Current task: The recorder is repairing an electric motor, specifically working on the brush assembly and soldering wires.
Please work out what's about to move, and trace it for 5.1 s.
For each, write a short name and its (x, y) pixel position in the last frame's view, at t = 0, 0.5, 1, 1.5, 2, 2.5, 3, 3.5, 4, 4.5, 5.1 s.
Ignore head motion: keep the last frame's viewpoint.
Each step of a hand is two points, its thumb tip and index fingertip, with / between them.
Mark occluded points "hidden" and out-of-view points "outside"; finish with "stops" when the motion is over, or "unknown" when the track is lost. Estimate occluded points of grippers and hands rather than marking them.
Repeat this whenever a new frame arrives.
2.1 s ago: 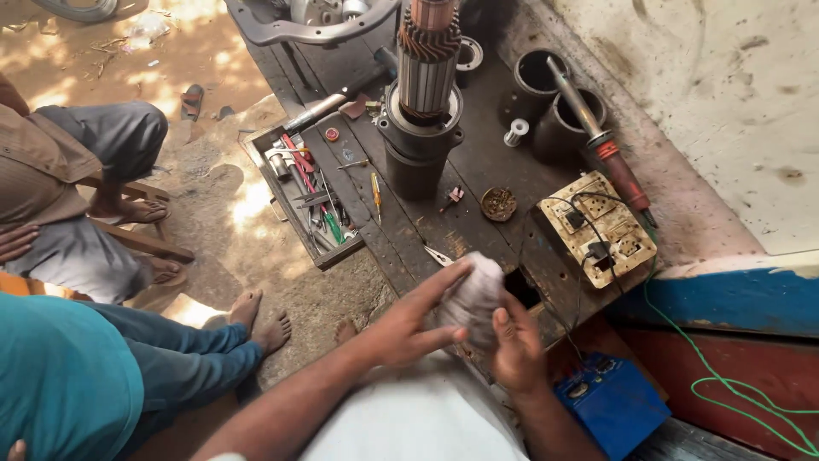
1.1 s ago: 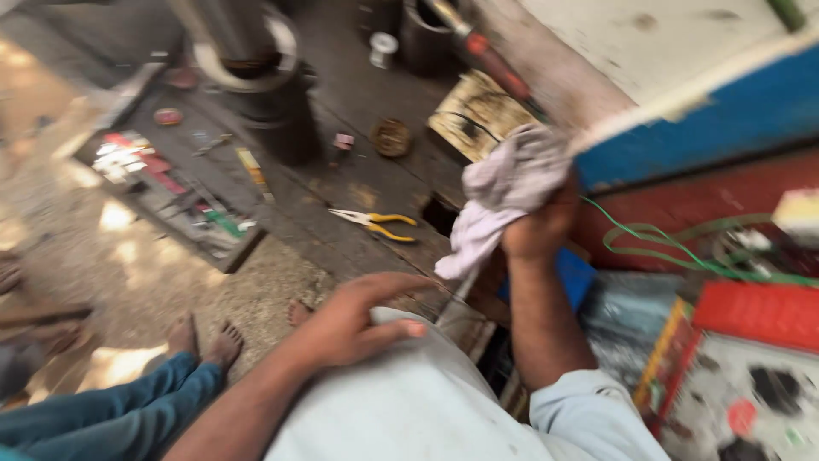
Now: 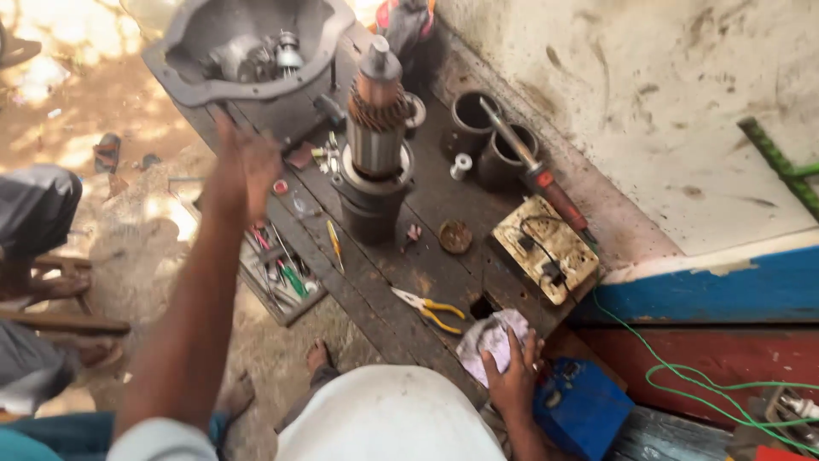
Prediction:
pale pink rag: (494, 343) (502, 349) (503, 354) (504, 351) (520, 368) stops
carbon brush with copper lead: (409, 238) (409, 238) (409, 238) (414, 247) (433, 263) (471, 324) (461, 360) (463, 370) (473, 373) (470, 383) (464, 393)
left hand: (216, 123)/(257, 131) (256, 82)/(259, 98) (385, 333)/(375, 324) (419, 261)/(409, 248) (429, 266)/(423, 261) (479, 330)/(476, 311) (461, 372)/(462, 361) (464, 389)/(466, 374) (465, 390)/(479, 378) (470, 394)/(473, 380) (463, 401)/(466, 395)
right hand: (484, 355)/(511, 329) (492, 377)/(516, 356) (480, 382)/(499, 352) (495, 381)/(513, 359) (504, 335)/(514, 316) (482, 339)/(468, 327) (488, 370)/(477, 363) (473, 376)/(467, 388) (504, 365)/(482, 383) (487, 396)/(488, 385) (487, 399)/(477, 391)

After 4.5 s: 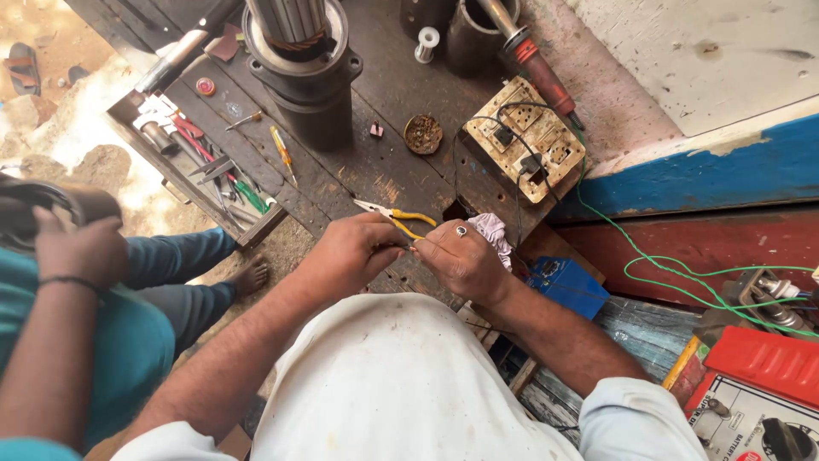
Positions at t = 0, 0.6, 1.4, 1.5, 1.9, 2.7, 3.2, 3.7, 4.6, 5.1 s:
carbon brush with copper lead: (408, 248) (405, 260) (385, 280) (381, 279) (422, 252) (468, 93) (513, 110) (528, 115) (540, 150) (491, 204)
empty steel cylinder: (425, 14) (425, 14) (425, 14) (425, 14) (425, 14) (425, 14) (425, 14) outside outside (422, 68)
left hand: (401, 256)/(405, 242) (396, 264)/(401, 259) (384, 277)/(386, 283) (378, 279)/(381, 285) (268, 240)/(284, 232) (468, 92)/(476, 82) outside outside outside (415, 80)/(421, 107)
right hand: (417, 255)/(418, 244) (421, 260)/(415, 255) (394, 285)/(398, 279) (391, 286)/(396, 279) (410, 257)/(413, 246) (461, 123)/(462, 110) (498, 130)/(492, 126) (510, 138)/(503, 132) (525, 170)/(516, 159) (489, 218)/(474, 211)

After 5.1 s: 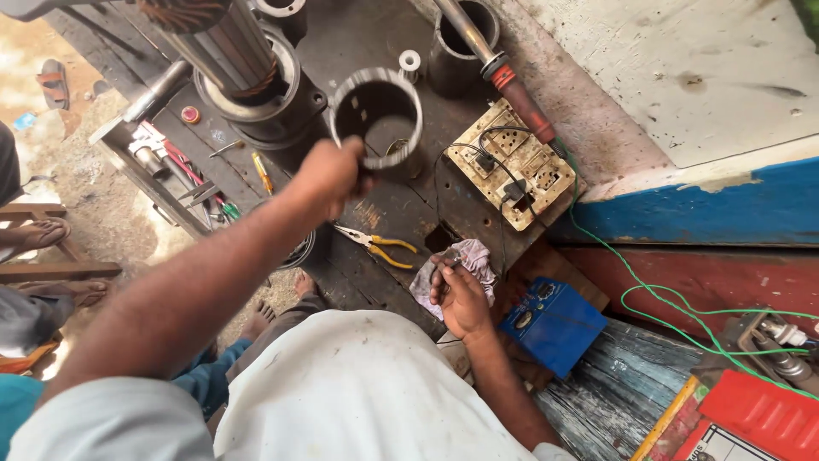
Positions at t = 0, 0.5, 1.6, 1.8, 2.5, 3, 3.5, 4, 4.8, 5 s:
carbon brush with copper lead: (444, 261) (452, 269) (311, 210) (300, 216) (396, 228) (409, 231) (419, 243) (356, 290) (207, 212) (196, 186)
empty steel cylinder: (379, 123) (371, 180) (396, 173) stops
motor housing with field coils: (302, 243) (302, 243) (281, 228) (285, 237) (351, 179) (354, 170) (353, 159) stops
left hand: (360, 146)/(368, 171) (362, 197)/(364, 211) (241, 229)/(249, 220) (246, 247)/(251, 219) (288, 212)/(282, 130) (298, 210)/(300, 133) (254, 241)/(236, 199) (232, 258)/(238, 236) (193, 222)/(220, 217) (187, 192)/(217, 186)
right hand: (448, 270)/(435, 262) (456, 274)/(441, 266) (305, 218)/(300, 207) (289, 223)/(283, 220) (387, 238)/(380, 217) (401, 236)/(394, 217) (408, 249)/(407, 237) (340, 293)/(352, 276) (251, 289)/(253, 272) (409, 201)/(413, 193)

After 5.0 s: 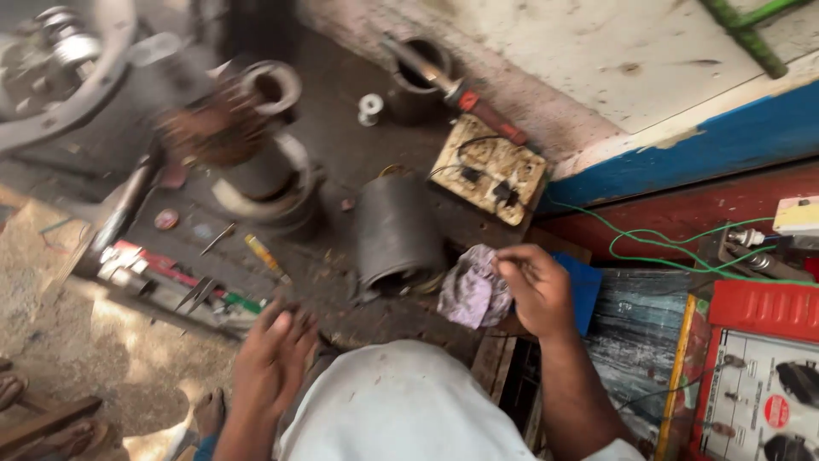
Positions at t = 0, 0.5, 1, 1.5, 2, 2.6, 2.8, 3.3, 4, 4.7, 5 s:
carbon brush with copper lead: (282, 309) (300, 346) (292, 372) (270, 380) (246, 367) (244, 428) (250, 426) (275, 423) (285, 437) stops
small round flux tin: (394, 172) (394, 172) (393, 175) (461, 276) (322, 314) (313, 333) stops
yellow-handled screwdriver: (266, 257) (266, 257) (266, 257) (266, 257) (266, 257) (278, 253) (274, 247) (313, 345) (349, 356) (350, 365) (355, 370)
left hand: (283, 319)/(294, 300) (295, 361)/(306, 348) (289, 386)/(295, 365) (265, 396)/(266, 375) (244, 381)/(248, 363) (255, 431)/(253, 412) (256, 433)/(257, 415) (278, 436)/(276, 421) (294, 449)/(294, 435) stops
right hand: (504, 271)/(499, 260) (427, 158)/(400, 142) (393, 174)/(388, 167) (471, 303)/(458, 246) (329, 333)/(310, 282) (268, 287)/(274, 258) (271, 275)/(269, 252) (287, 389)/(283, 382) (321, 399)/(309, 400) (318, 423)/(307, 412) (322, 431)/(310, 422)

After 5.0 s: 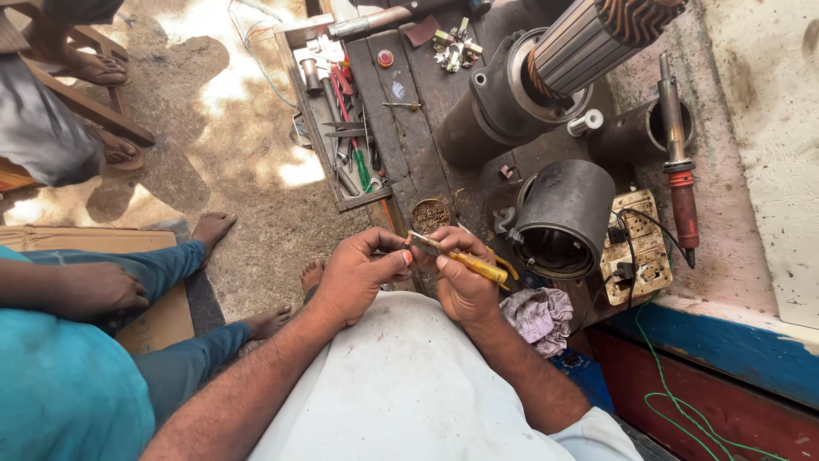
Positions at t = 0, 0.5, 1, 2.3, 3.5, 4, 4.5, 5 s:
yellow-handled screwdriver: (462, 257) (470, 259) (469, 258) (474, 236) (470, 248) (476, 249) (469, 244) (464, 243)
left hand: (404, 254)/(407, 248) (407, 252)/(407, 246) (403, 252)/(402, 247) (396, 233)/(407, 236) (403, 243)/(419, 254) (406, 245)/(418, 252) (408, 251)/(408, 248) (407, 253)/(415, 255)
right hand: (441, 262)/(444, 247) (448, 262)/(452, 249) (449, 263)/(450, 249) (460, 239)/(465, 222) (463, 250)/(457, 235) (466, 249)/(464, 235) (472, 242)/(459, 234) (467, 239)/(451, 235)

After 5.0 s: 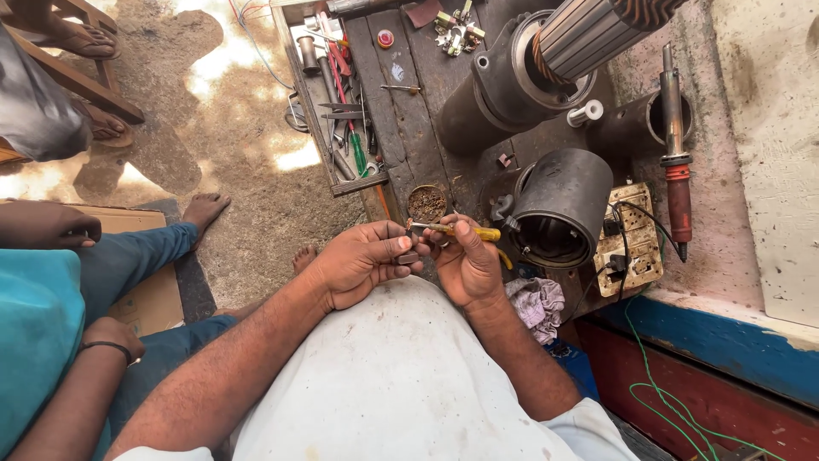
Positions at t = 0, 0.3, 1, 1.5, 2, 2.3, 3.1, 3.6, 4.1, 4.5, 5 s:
carbon brush with copper lead: (408, 232) (408, 232) (410, 236) (408, 241) (405, 242) (405, 241) (407, 230) (410, 232) (410, 232) (411, 232) (378, 212)
yellow-handled screwdriver: (459, 230) (459, 229) (464, 226) (468, 225) (467, 235) (469, 237) (469, 228) (462, 224) (464, 226) (465, 225) (431, 194)
left hand: (403, 239)/(410, 240) (402, 237)/(411, 240) (404, 237)/(411, 239) (404, 237)/(412, 240) (403, 233)/(411, 238) (403, 234)/(409, 239) (399, 231)/(411, 236) (401, 233)/(416, 241) (401, 232)/(415, 240) (402, 233)/(415, 240) (376, 224)/(387, 220)
right hand: (464, 226)/(448, 221) (467, 224)/(450, 222) (474, 219)/(456, 222) (475, 219)/(460, 218) (461, 232)/(456, 222) (458, 234)/(455, 224) (472, 225)/(463, 216) (467, 222)/(460, 216) (467, 223)/(462, 217) (466, 223)/(461, 216) (430, 186)/(424, 189)

